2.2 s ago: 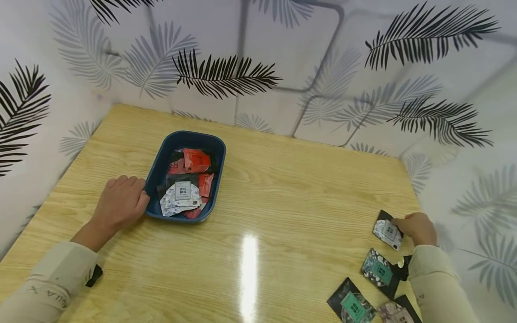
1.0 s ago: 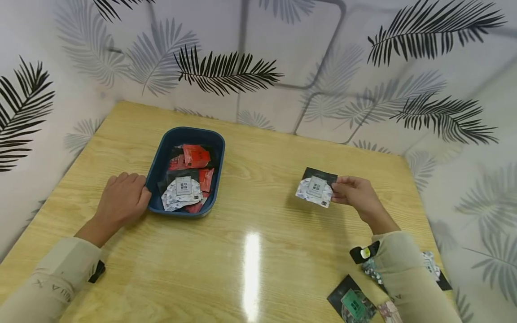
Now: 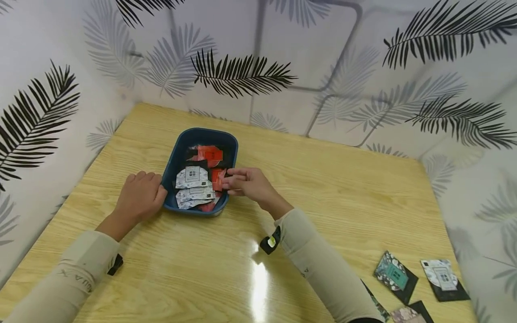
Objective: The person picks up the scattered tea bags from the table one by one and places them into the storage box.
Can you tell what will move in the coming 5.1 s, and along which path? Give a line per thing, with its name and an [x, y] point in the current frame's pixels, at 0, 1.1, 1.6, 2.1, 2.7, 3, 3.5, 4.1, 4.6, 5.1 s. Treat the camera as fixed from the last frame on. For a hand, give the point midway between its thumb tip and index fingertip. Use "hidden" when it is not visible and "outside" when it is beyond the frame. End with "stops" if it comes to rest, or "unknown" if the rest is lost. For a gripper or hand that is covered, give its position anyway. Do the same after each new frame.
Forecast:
white and black tea bag: [444, 280] hidden [445, 275] [418, 222] [305, 160] [244, 161] [216, 174] stops
teal-label floral tea bag: [396, 276] [396, 276] [396, 276] [396, 276] [396, 276] [396, 276] [396, 276] [396, 276] [390, 264] [318, 212]

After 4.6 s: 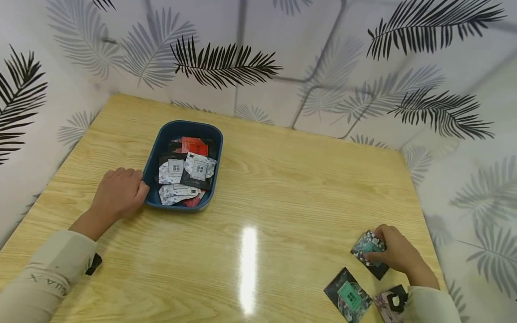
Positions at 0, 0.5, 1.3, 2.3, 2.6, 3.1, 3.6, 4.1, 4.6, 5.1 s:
teal-label floral tea bag: [372, 254] [303, 206] [225, 169] [188, 187] stops
green-label black tea bag: [348, 295] [348, 295] [348, 295] [348, 295] [348, 295] [348, 295] [364, 295] [355, 278] [345, 251] [320, 225]
right hand: [360, 239] [307, 190] [237, 155] [239, 166] [312, 189] [351, 251] [343, 276] [343, 260] [341, 238] [323, 215]

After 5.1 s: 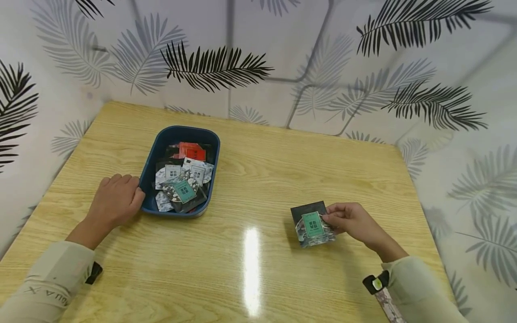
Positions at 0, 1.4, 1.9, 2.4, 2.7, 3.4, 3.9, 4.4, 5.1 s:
green-label black tea bag: [313, 224] [228, 180] [189, 165] [190, 152] stops
pink floral tea bag: [389, 306] [389, 306] [389, 306] [389, 306] [389, 306] [388, 282] [387, 275] [358, 240] [278, 199]
right hand: [320, 213] [246, 176] [209, 159] [225, 157] [291, 179] unknown

